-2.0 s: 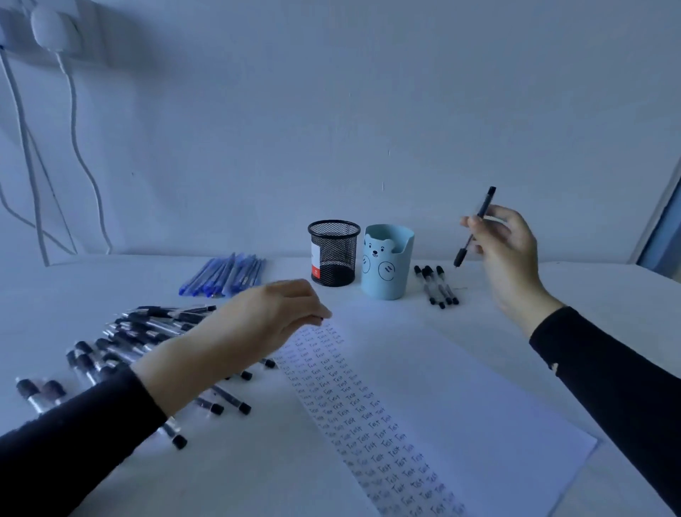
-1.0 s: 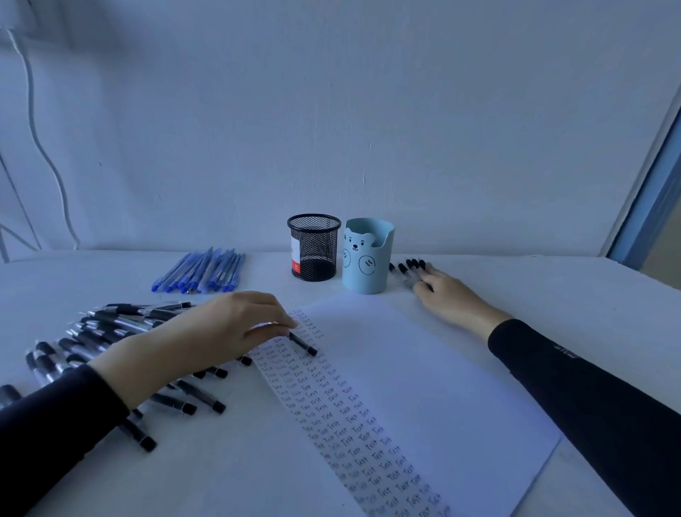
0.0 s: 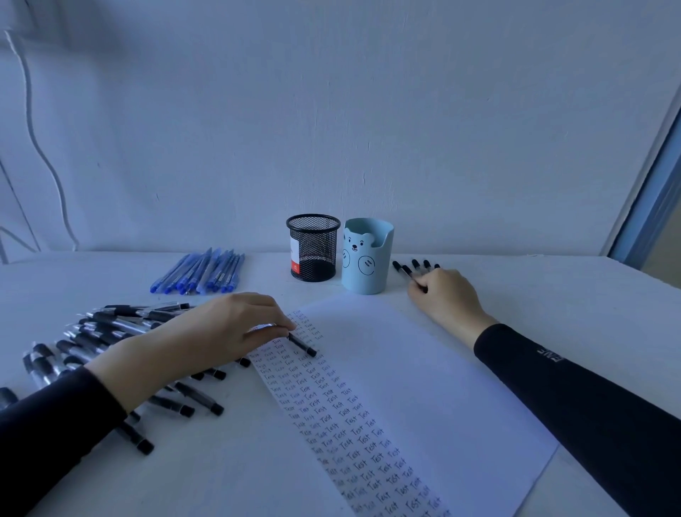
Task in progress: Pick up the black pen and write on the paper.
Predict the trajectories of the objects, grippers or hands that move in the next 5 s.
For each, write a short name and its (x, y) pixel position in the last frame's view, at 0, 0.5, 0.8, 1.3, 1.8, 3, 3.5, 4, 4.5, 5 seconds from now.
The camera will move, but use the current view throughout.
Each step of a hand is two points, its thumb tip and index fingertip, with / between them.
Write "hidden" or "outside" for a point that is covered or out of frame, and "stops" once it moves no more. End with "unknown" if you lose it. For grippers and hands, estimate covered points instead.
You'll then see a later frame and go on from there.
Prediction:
black pen with clear barrel: (284, 333) (285, 333) (285, 333) (280, 325) (391, 265) (358, 281) (352, 288) stops
left hand: (287, 328)/(298, 327) (288, 329)/(298, 328) (288, 328)/(298, 325) (258, 294)/(261, 291) (288, 325)/(298, 298) (293, 343)/(304, 323) stops
right hand: (418, 282)/(437, 300) (420, 301)/(414, 271) (417, 274)/(414, 272) (300, 349)/(304, 332) (397, 206)/(353, 229) (313, 297)/(338, 321) (308, 307)/(337, 323) (311, 307)/(338, 325) stops

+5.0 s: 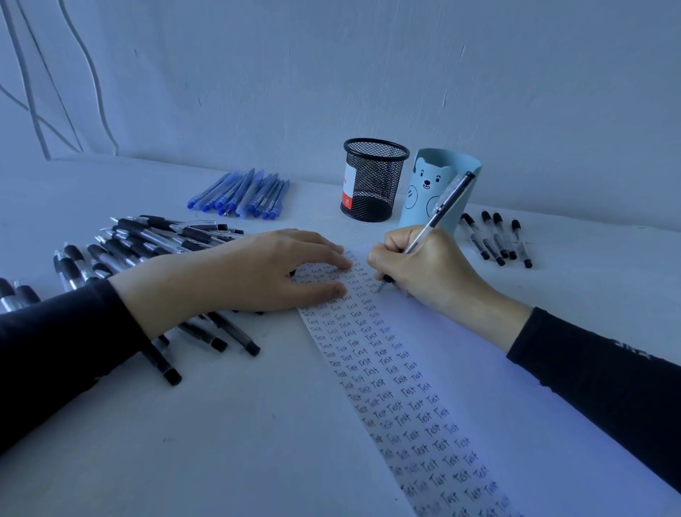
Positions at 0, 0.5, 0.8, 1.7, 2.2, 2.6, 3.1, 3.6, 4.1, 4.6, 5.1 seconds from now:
black pen with clear barrel: (427, 230) (441, 217) (434, 218) (589, 151) (494, 226) (495, 231) (491, 234) (492, 225) hidden hidden hidden
black pen with clear barrel: hidden hidden hidden hidden hidden hidden hidden hidden hidden (223, 232) (338, 274)
left hand: (343, 287)/(355, 266) (344, 288)/(355, 265) (344, 290)/(355, 267) (346, 291)/(358, 266) (346, 292)/(359, 266) (345, 291)/(359, 267) (344, 293)/(360, 267) (345, 290)/(361, 266) (240, 211)/(252, 209) (235, 222)/(246, 225) (351, 264)/(370, 251)
right hand: (369, 250)/(403, 276) (395, 203)/(405, 241) (414, 183)/(380, 191) (583, 150)/(596, 145) (488, 229)/(485, 239) (467, 236)/(475, 226) (479, 238)/(483, 222) (493, 218)/(492, 214) (400, 247)/(390, 253) (406, 250)/(393, 255) (405, 251)/(395, 254)

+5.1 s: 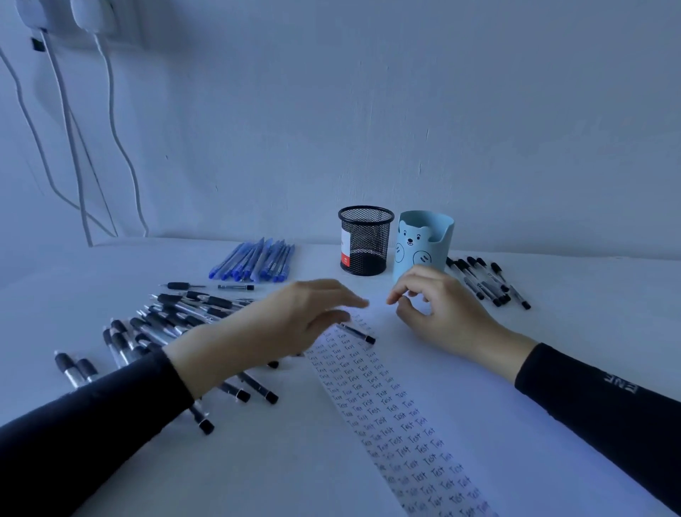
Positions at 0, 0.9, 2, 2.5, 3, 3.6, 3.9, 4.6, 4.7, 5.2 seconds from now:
black pen with clear barrel: (340, 325) (444, 277) (419, 287) (414, 287) (416, 286) (419, 284) (417, 285) (408, 277) (408, 278) (468, 199)
left hand: (350, 316)/(366, 303) (341, 351)/(350, 315) stops
right hand: (398, 300)/(389, 303) (440, 211)/(410, 254) (361, 304)/(387, 330) (364, 313)/(391, 330) (368, 314)/(393, 331) (371, 314)/(395, 330) (371, 314)/(395, 331) (402, 249)/(378, 261) (403, 250)/(376, 258) (465, 181)/(450, 182)

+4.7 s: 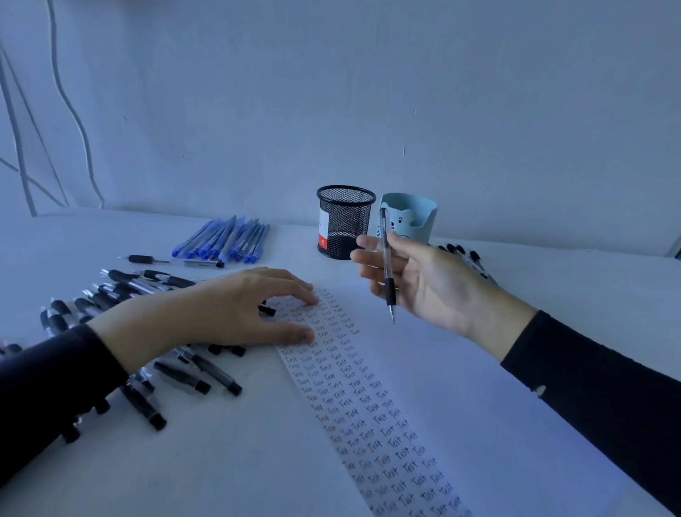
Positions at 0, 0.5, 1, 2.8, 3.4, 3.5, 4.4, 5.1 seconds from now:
black pen with clear barrel: (387, 263) (454, 181) (467, 244) hidden hidden hidden hidden hidden
black pen with clear barrel: (172, 262) (172, 262) (172, 262) (305, 297) (366, 254) (404, 250) (388, 248) (394, 277)
left hand: (313, 338)/(327, 302) (313, 339)/(327, 305) (313, 340)/(328, 305) (311, 298)/(313, 292) (301, 277)/(306, 267) (316, 301)/(321, 281) (319, 338)/(332, 300) (319, 339)/(331, 302)
right hand: (384, 233)/(355, 241) (452, 162)/(437, 163) (468, 242)/(462, 236) (387, 274)/(377, 279) (387, 229)/(387, 237) (417, 199)/(406, 205) (389, 231)/(353, 244) (342, 299)/(370, 319)

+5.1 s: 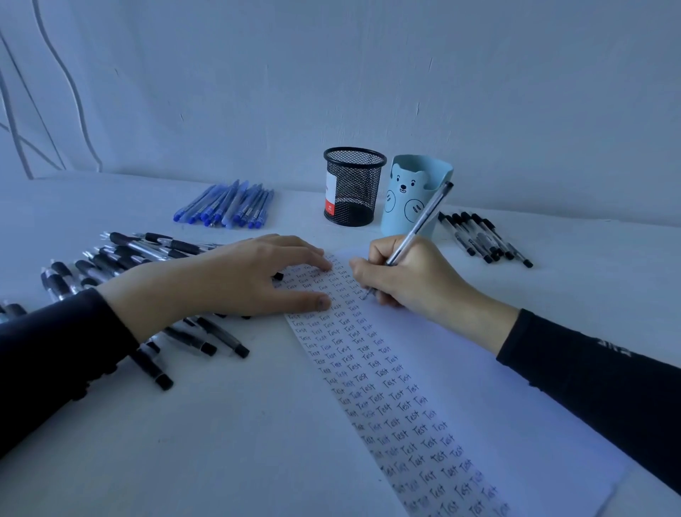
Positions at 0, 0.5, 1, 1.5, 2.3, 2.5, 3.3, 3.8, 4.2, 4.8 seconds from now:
black pen with clear barrel: (409, 239) (408, 236) (407, 237) (412, 235) (408, 230) (406, 211) (518, 148) (475, 226) hidden hidden
left hand: (327, 304)/(339, 268) (330, 302)/(339, 267) (328, 303)/(338, 267) (330, 303)/(338, 267) (328, 303)/(339, 266) (330, 303)/(338, 268) (330, 304)/(342, 270) (329, 305)/(342, 269) (329, 269)/(336, 259) (259, 251)/(264, 253)
right hand: (351, 264)/(380, 285) (352, 268)/(382, 285) (353, 271)/(382, 286) (357, 268)/(388, 284) (389, 192)/(371, 223) (397, 185)/(367, 189) (518, 134)/(526, 132) (477, 227)/(464, 227) (448, 219)/(463, 237) (397, 254)/(401, 264)

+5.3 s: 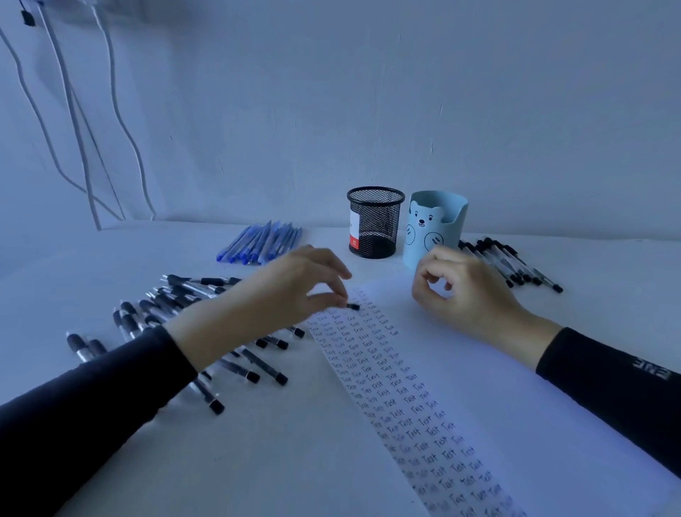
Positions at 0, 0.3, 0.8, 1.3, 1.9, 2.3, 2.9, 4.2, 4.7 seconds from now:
black pen with clear barrel: (321, 302) (332, 306) (440, 265) (463, 264) (449, 268) (442, 274) (437, 277) (439, 273) (439, 255)
left hand: (345, 297)/(346, 296) (329, 272)/(335, 272) (348, 298)/(347, 293) (353, 334)/(357, 291) stops
right hand: (418, 284)/(424, 294) (372, 320)/(366, 302) (438, 210)/(425, 226) (429, 218)/(421, 221) (382, 285)/(403, 293) (381, 297)/(413, 315) (380, 305)/(412, 319) (387, 307)/(417, 320) (428, 227)/(397, 254)

